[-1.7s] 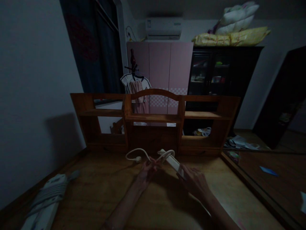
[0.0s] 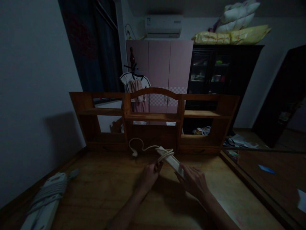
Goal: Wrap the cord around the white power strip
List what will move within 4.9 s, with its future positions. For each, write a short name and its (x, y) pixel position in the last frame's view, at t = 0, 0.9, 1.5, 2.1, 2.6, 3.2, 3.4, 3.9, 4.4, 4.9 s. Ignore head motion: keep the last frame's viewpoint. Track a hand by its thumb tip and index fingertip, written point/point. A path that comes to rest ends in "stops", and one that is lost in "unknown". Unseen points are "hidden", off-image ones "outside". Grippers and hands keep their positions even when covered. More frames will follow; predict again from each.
white power strip with cord: (172, 162) (170, 170) (167, 171) (185, 155) (175, 160) (171, 166) (171, 164) (174, 163) (171, 166) (169, 169)
left hand: (161, 164)/(161, 167) (155, 161)/(154, 167) (146, 156)/(146, 166) (146, 155)/(145, 165) (153, 162)/(155, 152) (146, 157)/(147, 168) (140, 155)/(144, 163) (157, 160)/(153, 148) (155, 160)/(155, 151) (150, 159)/(153, 150)
right hand: (180, 174)/(179, 166) (179, 180)/(176, 172) (179, 181)/(175, 172) (189, 167)/(193, 160) (182, 174)/(183, 165) (180, 177)/(178, 168) (180, 176)/(179, 168) (181, 176)/(181, 167) (179, 179)/(179, 170) (178, 181)/(178, 173)

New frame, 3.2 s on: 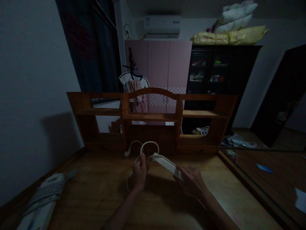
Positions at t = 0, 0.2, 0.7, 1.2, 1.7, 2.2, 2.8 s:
white power strip with cord: (168, 166) (169, 164) (171, 163) (169, 166) (166, 169) (174, 162) (173, 163)
left hand: (144, 157)/(145, 168) (138, 155)/(142, 163) (155, 160)/(150, 148) (152, 160)/(153, 151) (148, 160)/(150, 150) (147, 164)/(153, 157) (155, 166)/(160, 164)
right hand: (178, 176)/(176, 168) (177, 176)/(177, 168) (178, 176)/(179, 167) (176, 179)/(177, 170) (176, 181)/(175, 173) (180, 175)/(182, 167) (180, 175)/(181, 167)

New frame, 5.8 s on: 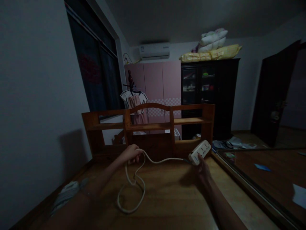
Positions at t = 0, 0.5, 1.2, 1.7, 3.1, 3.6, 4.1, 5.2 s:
white power strip with cord: (200, 153) (192, 163) (187, 165) (197, 159) (178, 166) (172, 173) (171, 171) (160, 174)
left hand: (142, 150)/(140, 155) (160, 119)/(160, 119) (164, 159)/(165, 152) (143, 151)/(141, 141) (157, 164)/(153, 152) (166, 175)/(169, 164) (166, 166)/(171, 169) (160, 162)/(167, 169)
right hand: (198, 156)/(196, 156) (186, 167)/(188, 163) (182, 173)/(181, 169) (190, 162)/(191, 157) (176, 175)/(173, 169) (176, 181)/(171, 175) unknown

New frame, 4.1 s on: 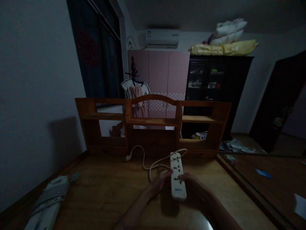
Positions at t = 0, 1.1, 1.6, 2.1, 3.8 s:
white power strip with cord: (177, 176) (164, 178) (166, 188) (174, 197) (173, 201)
left hand: (172, 170)/(177, 173) (165, 164)/(173, 172) (170, 169)/(184, 188) unknown

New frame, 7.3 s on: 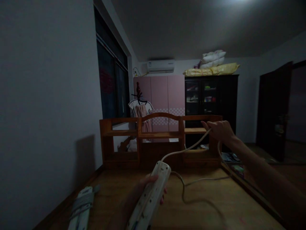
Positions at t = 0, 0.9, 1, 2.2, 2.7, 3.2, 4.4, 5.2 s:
white power strip with cord: (150, 197) (162, 186) (165, 186) (163, 202) (165, 194) (156, 184) (160, 190) (157, 183)
left hand: (157, 174)/(165, 180) (167, 175)/(172, 180) (165, 179)/(170, 183) (167, 188)/(174, 195) (168, 177)/(174, 182) (160, 169)/(163, 174) (164, 178)/(166, 174) (158, 170)/(164, 174)
right hand: (203, 125)/(210, 129) (174, 181)/(172, 165) (176, 180)/(175, 164) (178, 173)/(173, 170) unknown

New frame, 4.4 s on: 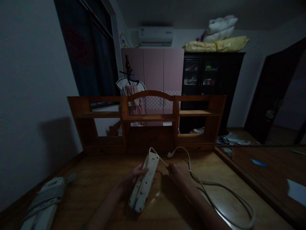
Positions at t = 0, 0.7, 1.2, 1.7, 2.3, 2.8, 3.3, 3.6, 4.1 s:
white power strip with cord: (144, 181) (142, 172) (136, 168) (134, 170) (134, 168) (142, 171) (161, 191) (164, 193) (158, 170)
left hand: (149, 169)/(153, 163) (144, 158)/(151, 163) (136, 154)/(144, 154) (137, 155)/(146, 158) (137, 155)/(142, 156) unknown
right hand: (169, 167)/(171, 171) (164, 175)/(165, 177) (159, 176)/(161, 179) (160, 182)/(158, 186) (162, 176)/(162, 181) (158, 182)/(162, 188) (164, 171)/(172, 181) (165, 167)/(176, 177) (167, 164)/(165, 172)

